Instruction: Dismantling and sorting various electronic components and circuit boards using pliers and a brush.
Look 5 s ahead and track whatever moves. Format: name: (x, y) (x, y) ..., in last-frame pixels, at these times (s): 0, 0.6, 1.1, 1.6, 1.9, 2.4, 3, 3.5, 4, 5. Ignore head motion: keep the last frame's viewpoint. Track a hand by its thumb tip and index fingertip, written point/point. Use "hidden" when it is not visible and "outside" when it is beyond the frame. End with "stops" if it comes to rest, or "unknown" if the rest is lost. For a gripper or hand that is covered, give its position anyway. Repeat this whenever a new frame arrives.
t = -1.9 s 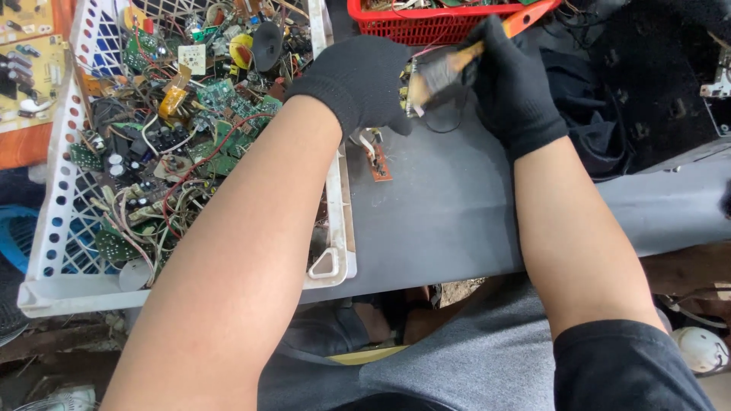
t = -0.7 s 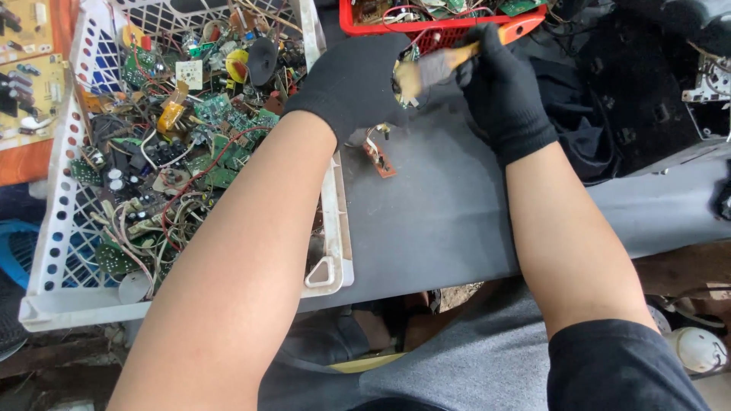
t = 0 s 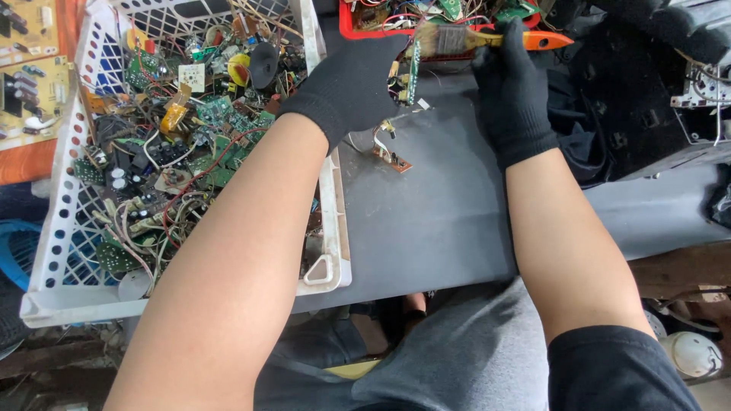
paintbrush with orange handle: (489, 40) (482, 40) (493, 44) (473, 56) (503, 72) (476, 76) stops
green circuit board with knobs and dangling wires: (410, 71) (408, 34) (414, 67) (408, 75) (416, 75) (418, 54) (411, 58) (414, 65) (414, 54) (420, 53)
left hand: (395, 101)/(407, 40) (391, 66)/(414, 56) (418, 87)/(385, 95) (385, 94)/(392, 85) (389, 94)/(400, 79) (372, 91)/(387, 64) (397, 99)/(403, 27) (429, 107)/(403, 92) (432, 97)/(387, 83) (437, 85)/(399, 86)
right hand: (516, 28)/(503, 29) (520, 27)/(507, 30) (537, 18)/(509, 23) (516, 29)/(489, 40) (531, 23)/(529, 46) (482, 42)/(487, 34) (425, 67)/(428, 97) (430, 75)/(427, 93) (446, 58)/(447, 62) (435, 73)/(431, 65)

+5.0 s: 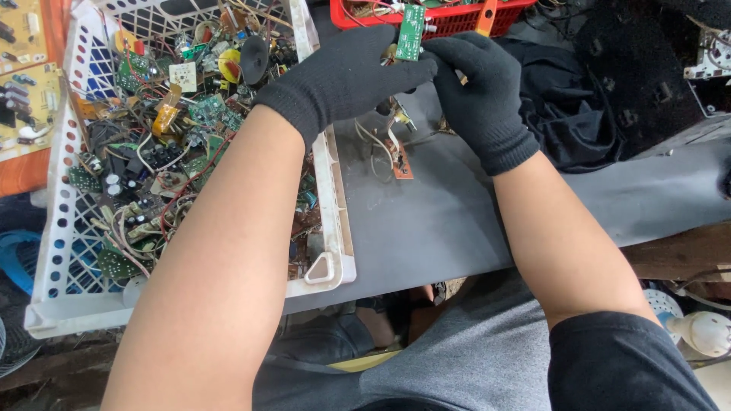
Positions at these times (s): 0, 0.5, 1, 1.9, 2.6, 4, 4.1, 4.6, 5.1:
green circuit board with knobs and dangling wires: (411, 33) (411, 31) (414, 46) (418, 37) (424, 29) (404, 43) (405, 47) (400, 63) (403, 61)
left hand: (430, 66)/(392, 70) (428, 69)/(425, 55) (429, 85)/(404, 63) (425, 83)/(425, 38) (419, 72)/outside (408, 31)/(405, 36) (409, 32)/(403, 35) (405, 38)/(391, 47) (406, 33)/(374, 63)
right hand: (428, 53)/(424, 45) (423, 49)/(422, 57) (423, 53)/(420, 85) (423, 53)/(422, 89) (422, 49)/(424, 90) (411, 57)/(410, 63) (416, 52)/(409, 75) (401, 69)/(403, 96) (410, 65)/(414, 69)

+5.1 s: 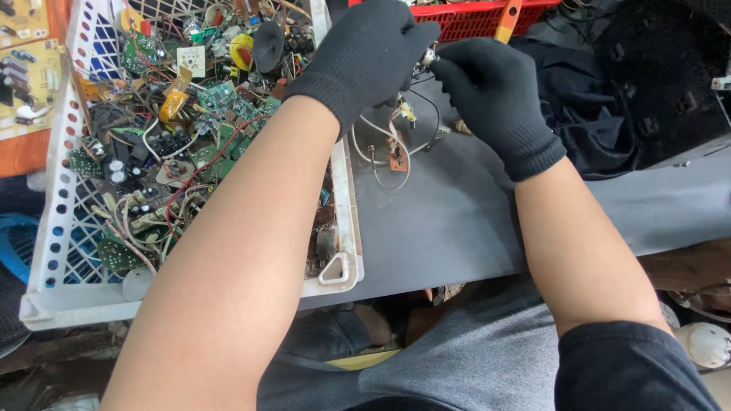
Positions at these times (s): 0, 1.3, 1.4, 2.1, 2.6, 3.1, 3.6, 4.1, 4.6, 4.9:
left hand: (429, 28)/(394, 58) (422, 32)/(407, 47) (401, 46)/(424, 26) (399, 48)/(421, 21) (420, 26)/(419, 28) unknown
right hand: (432, 62)/(436, 66) (449, 50)/(443, 89) (454, 46)/(442, 80) (440, 64)/(440, 70) (446, 58)/(454, 88) (447, 56)/(457, 82) (446, 57)/(451, 84) (448, 63)/(460, 85) (447, 51)/(449, 87) (441, 58)/(449, 92)

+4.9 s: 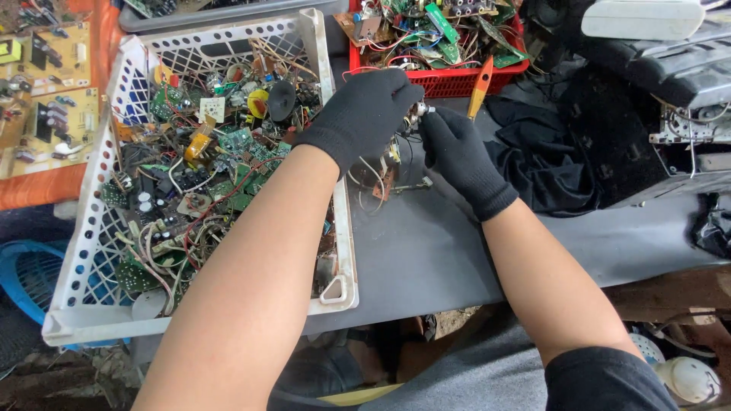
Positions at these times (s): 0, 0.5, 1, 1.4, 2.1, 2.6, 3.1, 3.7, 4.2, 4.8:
green circuit board with knobs and dangling wires: (416, 113) (418, 101) (420, 101) (417, 101) (421, 102) (420, 101) (418, 104) (417, 104) (416, 101) (421, 98)
left hand: (402, 97)/(411, 100) (416, 72)/(392, 101) (419, 72)/(391, 105) (444, 102)/(419, 81) (432, 73)/(410, 96) (431, 73)/(402, 94) (431, 75)/(416, 82) (428, 78)/(414, 72) (432, 87)/(415, 71) (437, 106)/(420, 85)
right hand: (427, 112)/(434, 139) (432, 106)/(436, 129) (434, 101)/(437, 131) (436, 104)/(431, 129) (438, 107)/(435, 126) (439, 108)/(441, 132) (438, 108)/(435, 129) (433, 107)/(432, 136) (429, 105)/(436, 144) (457, 104)/(487, 101)

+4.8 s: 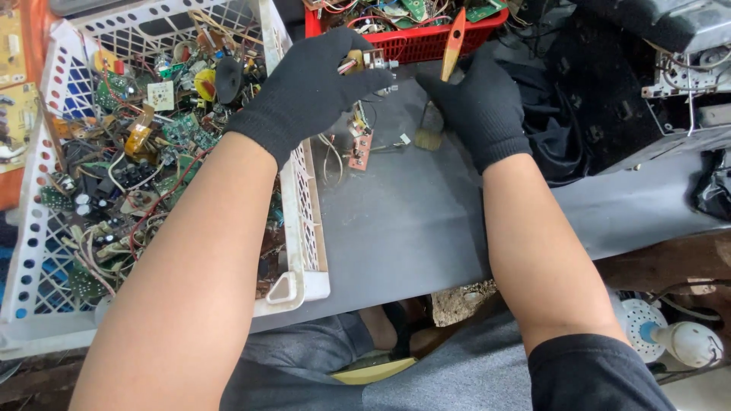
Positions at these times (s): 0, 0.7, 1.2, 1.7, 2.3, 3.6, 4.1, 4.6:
paintbrush with orange handle: (445, 78) (411, 88) (414, 88) (434, 83) (408, 94) (447, 86) (464, 71) (446, 88)
green circuit board with knobs and dangling wires: (372, 69) (358, 44) (371, 44) (386, 54) (364, 48) (355, 65) (361, 53) (365, 59)
left hand: (389, 77)/(372, 53) (351, 11)/(366, 37) (372, 49)/(368, 14) (365, 75)/(376, 19) (373, 60)/outside (361, 78)/(364, 63) (370, 62)/(340, 74) (361, 60)/(349, 74)
right hand: (423, 72)/(459, 65) (381, 90)/(396, 65) (384, 78)/(398, 101) (398, 68)/(421, 74) (400, 59)/(397, 112) (437, 66)/(430, 59) (441, 51)/(436, 61) (421, 62)/(412, 72)

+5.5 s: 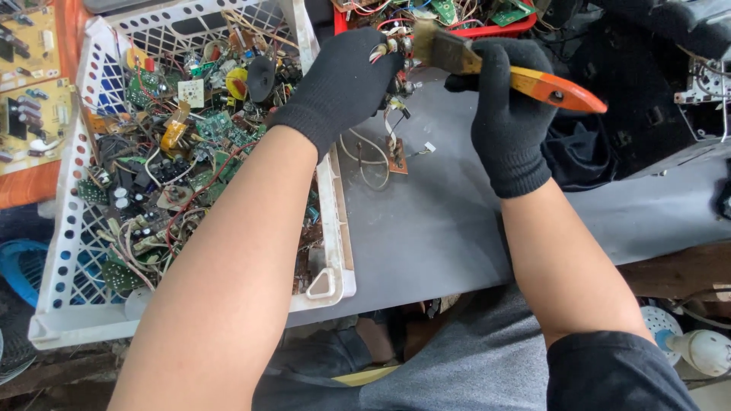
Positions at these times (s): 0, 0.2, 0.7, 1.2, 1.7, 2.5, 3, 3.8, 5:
paintbrush with orange handle: (503, 73) (485, 77) (509, 57) (513, 65) (516, 65) (544, 53) (526, 64) (510, 58) (452, 81)
green circuit board with knobs and dangling wires: (401, 57) (391, 31) (396, 46) (396, 52) (399, 49) (404, 52) (404, 51) (400, 47) (406, 39)
left hand: (396, 51)/(374, 65) (383, 26)/(384, 19) (383, 41)/(404, 30) (380, 46)/(405, 37) (385, 45)/(396, 37) (392, 52)/(388, 53) (394, 49)/(391, 50) (389, 46)/(390, 42) (391, 37)/(399, 24)
right hand: (493, 54)/(480, 53) (468, 53)/(460, 80) (513, 52)/(483, 47) (503, 62)/(479, 48) (513, 64)/(490, 49) (525, 52)/(531, 46) (517, 51)/(505, 52) (501, 47)/(480, 52) (428, 73)/(423, 42)

